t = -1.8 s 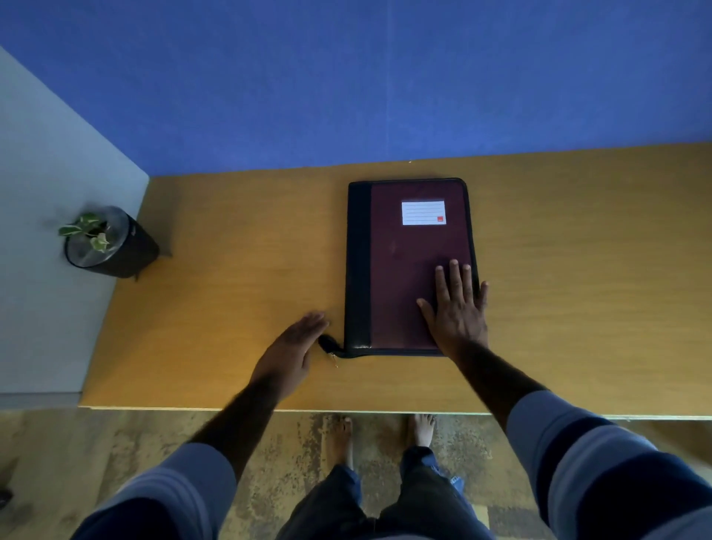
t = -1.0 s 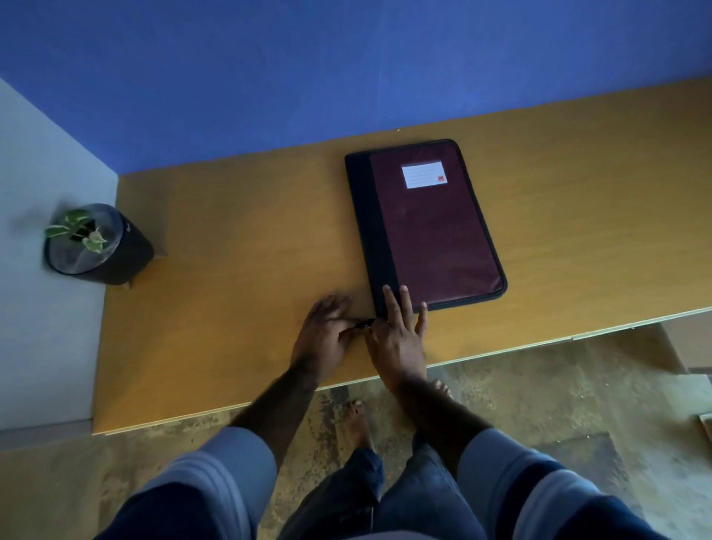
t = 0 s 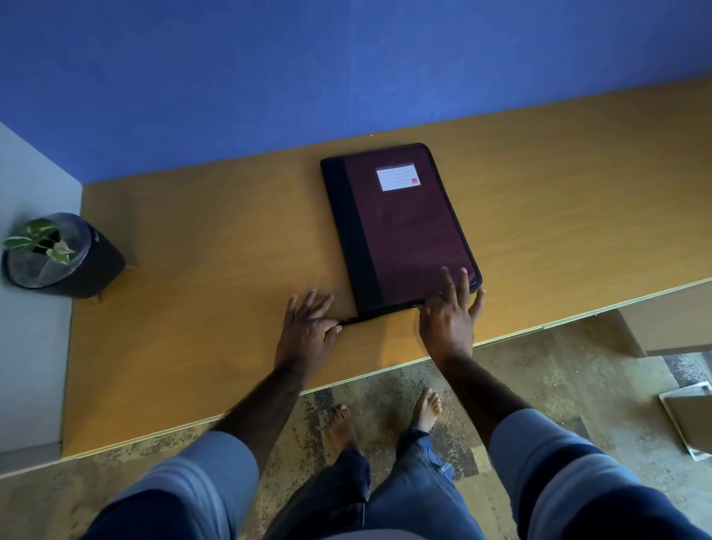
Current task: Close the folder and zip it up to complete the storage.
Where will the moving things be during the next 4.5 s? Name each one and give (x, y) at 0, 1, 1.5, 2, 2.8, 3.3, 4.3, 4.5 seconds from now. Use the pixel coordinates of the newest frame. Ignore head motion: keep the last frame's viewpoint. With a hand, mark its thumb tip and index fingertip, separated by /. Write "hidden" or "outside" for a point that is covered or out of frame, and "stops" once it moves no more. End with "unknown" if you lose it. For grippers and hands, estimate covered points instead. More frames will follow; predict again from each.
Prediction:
left hand: (338, 325)/(338, 326) (480, 298)/(454, 249) (477, 284)/(457, 248) (476, 282)/(460, 250) (475, 278)/(459, 247) (468, 283)/(461, 249) (470, 292)/(461, 257) (463, 296)/(456, 262)
right hand: (428, 311)/(427, 320) (489, 286)/(489, 290) (488, 282)/(488, 285) (486, 266)/(486, 266) (489, 270)/(487, 269) (477, 247)/(476, 246) (457, 185)/(456, 187) (455, 189)/(453, 190)

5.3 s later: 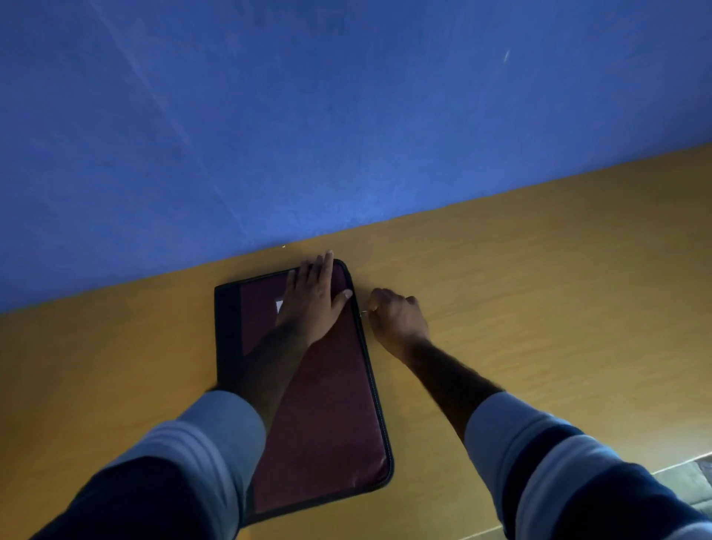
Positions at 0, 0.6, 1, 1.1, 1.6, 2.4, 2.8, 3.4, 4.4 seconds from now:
maroon zip folder with black spine: (305, 379) (305, 375) (305, 375) (305, 375) (304, 376) (305, 376) (302, 379) (305, 377) (298, 358)
left hand: (348, 293)/(325, 255) (346, 280)/(342, 257) (344, 261)/(340, 259) (347, 259)/(339, 260) (332, 256)/(330, 256) (226, 275)/(220, 279) (215, 280)/(215, 280) (219, 300)/(221, 312) (226, 376)/(217, 365)
right hand: (373, 307)/(373, 307) (356, 264)/(358, 263) (355, 262)/(352, 264) (354, 263)/(352, 263) (345, 272)/(349, 277) (347, 272)/(352, 276) (347, 272)/(351, 274) (349, 283)/(358, 291) (364, 344)/(366, 326)

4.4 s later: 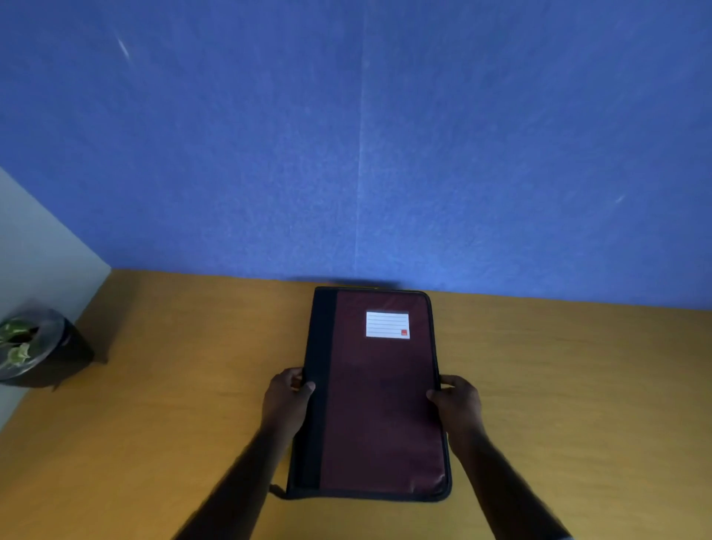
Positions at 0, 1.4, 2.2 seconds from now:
maroon zip folder with black spine: (370, 386) (370, 372) (374, 370)
left hand: (311, 380)/(303, 368) (313, 370)/(303, 354) (357, 420)/(339, 382)
right hand: (429, 394)/(434, 379) (426, 381)/(433, 369) (385, 414)/(401, 380)

